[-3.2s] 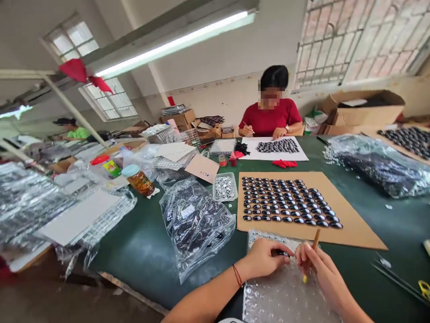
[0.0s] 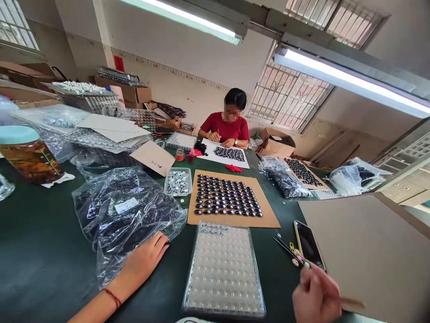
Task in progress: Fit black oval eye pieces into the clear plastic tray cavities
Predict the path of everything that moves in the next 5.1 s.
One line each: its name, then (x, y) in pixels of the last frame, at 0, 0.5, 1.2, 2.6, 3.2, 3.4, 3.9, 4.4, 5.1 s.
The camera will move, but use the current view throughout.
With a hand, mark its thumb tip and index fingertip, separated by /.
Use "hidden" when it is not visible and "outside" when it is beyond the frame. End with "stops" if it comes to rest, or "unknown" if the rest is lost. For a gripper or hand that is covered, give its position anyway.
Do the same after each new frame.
wooden picker stick with yellow tip: (249, 232) (237, 217) (248, 236) (250, 243) (263, 237) (262, 237) (248, 250) (244, 249) (243, 249)
black oval eye piece: (167, 242) (167, 243) (208, 235) (214, 241) (199, 224) (195, 219) (219, 245) (220, 247) (224, 244)
left hand: (167, 246)/(168, 244) (170, 243)/(171, 240) (222, 233)/(218, 242) (227, 242)/(227, 239) (194, 191)/(193, 187) (207, 214)/(204, 219) (225, 254)/(224, 246) stops

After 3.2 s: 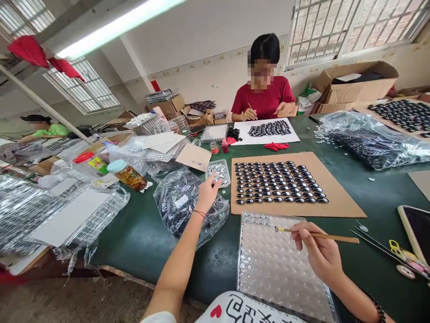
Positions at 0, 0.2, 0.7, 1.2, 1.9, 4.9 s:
wooden picker stick with yellow tip: (317, 235) (316, 234) (298, 247) (292, 244) (291, 244) (307, 159)
black oval eye piece: (236, 216) (231, 211) (263, 235) (265, 237) (267, 236) hidden
left hand: (224, 184)/(224, 179) (243, 205)/(241, 210) (271, 245)/(270, 236) stops
right hand: (303, 233)/(293, 235) (302, 230)/(293, 232) (288, 244)/(281, 247) (284, 243)/(279, 244) (284, 243)/(279, 245) (302, 161)/(302, 170)

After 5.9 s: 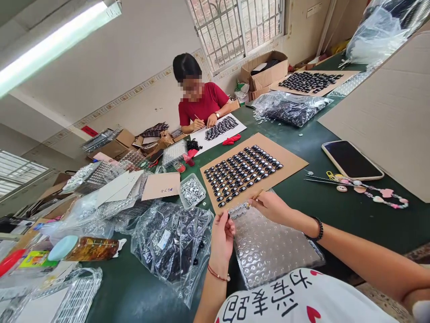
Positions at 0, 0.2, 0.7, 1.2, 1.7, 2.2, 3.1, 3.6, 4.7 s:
wooden picker stick with yellow tip: (255, 199) (259, 204) (261, 220) (263, 218) (262, 217) (265, 204) (268, 209) (269, 210) (275, 211)
black oval eye piece: (228, 217) (234, 228) (239, 228) (238, 228) (237, 227) (236, 226) (237, 227) stops
left hand: (226, 213)/(226, 215) (245, 221)/(242, 231) (246, 221)/(249, 220) (246, 219)/(248, 225) (242, 218)/(245, 224) (241, 217)/(243, 218) (244, 222)/(245, 219) (245, 223)/(248, 219) (238, 217)/(242, 218)
right hand: (249, 200)/(252, 206) (254, 205)/(255, 213) (254, 220)/(253, 224) (255, 221)/(252, 224) (254, 219)/(251, 222) (255, 207)/(254, 214) (258, 214)/(253, 219) (259, 214)/(254, 220) (265, 212)/(260, 218)

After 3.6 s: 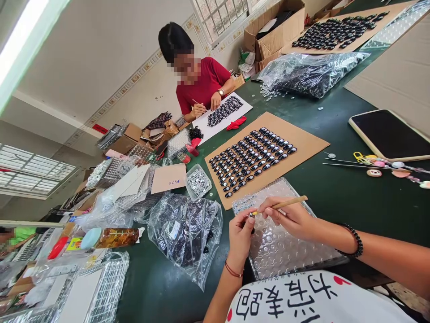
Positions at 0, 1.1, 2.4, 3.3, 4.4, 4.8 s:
wooden picker stick with yellow tip: (279, 205) (287, 208) (292, 200) (275, 213) (276, 198) (276, 192)
black oval eye piece: (247, 222) (246, 222) (245, 218) (254, 214) stops
left hand: (252, 217)/(256, 211) (245, 211)/(249, 211) (260, 219)/(257, 222) (262, 219)/(260, 210) (261, 216)/(261, 215) (261, 216)/(259, 213)
right hand: (267, 210)/(262, 216) (275, 209)/(268, 215) (278, 203)/(273, 213) (265, 216)/(263, 219) (262, 216)/(262, 222) (268, 184)/(279, 200)

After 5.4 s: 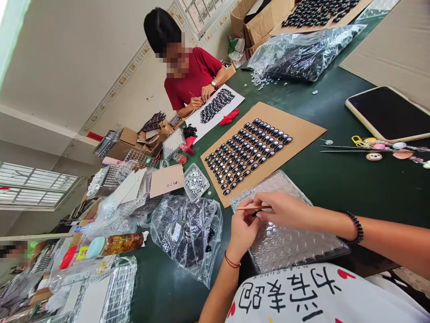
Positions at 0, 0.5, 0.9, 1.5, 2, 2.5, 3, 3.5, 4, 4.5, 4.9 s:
wooden picker stick with yellow tip: (255, 207) (257, 206) (254, 209) (254, 207) (255, 207) (255, 206) (293, 126) stops
black oval eye piece: (254, 214) (254, 211) (256, 211) hidden hidden hidden (287, 133) (295, 131) (295, 131) (294, 133) (292, 134)
left hand: (263, 215)/(260, 204) (261, 213)/(257, 201) (242, 205)/(243, 202) (233, 206)/(235, 207) (233, 209)/(236, 209) (233, 207)/(236, 208) (255, 217)/(261, 217) (253, 217)/(259, 219) (259, 220)/(264, 214) (260, 222)/(265, 219) (261, 222)/(262, 218)
right hand: (263, 212)/(261, 212) (264, 208)/(259, 212) (263, 207)/(262, 213) (262, 205)/(259, 207) (262, 205)/(259, 208) (261, 204)/(258, 206) (292, 132)/(291, 132) (298, 130)/(295, 130) (300, 126)/(296, 125) (297, 130)/(298, 131) (299, 132)/(298, 131)

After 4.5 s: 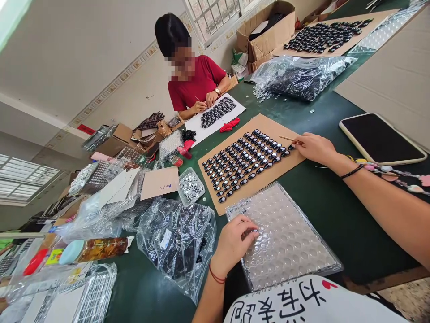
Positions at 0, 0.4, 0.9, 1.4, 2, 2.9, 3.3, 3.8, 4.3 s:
left hand: (256, 234)/(261, 231) (257, 234)/(258, 230) (254, 234)/(258, 233) (252, 231)/(241, 208) (258, 232)/(260, 231) (260, 236)/(258, 234) (227, 216)/(229, 215) (231, 226)/(234, 218) (232, 227)/(235, 218)

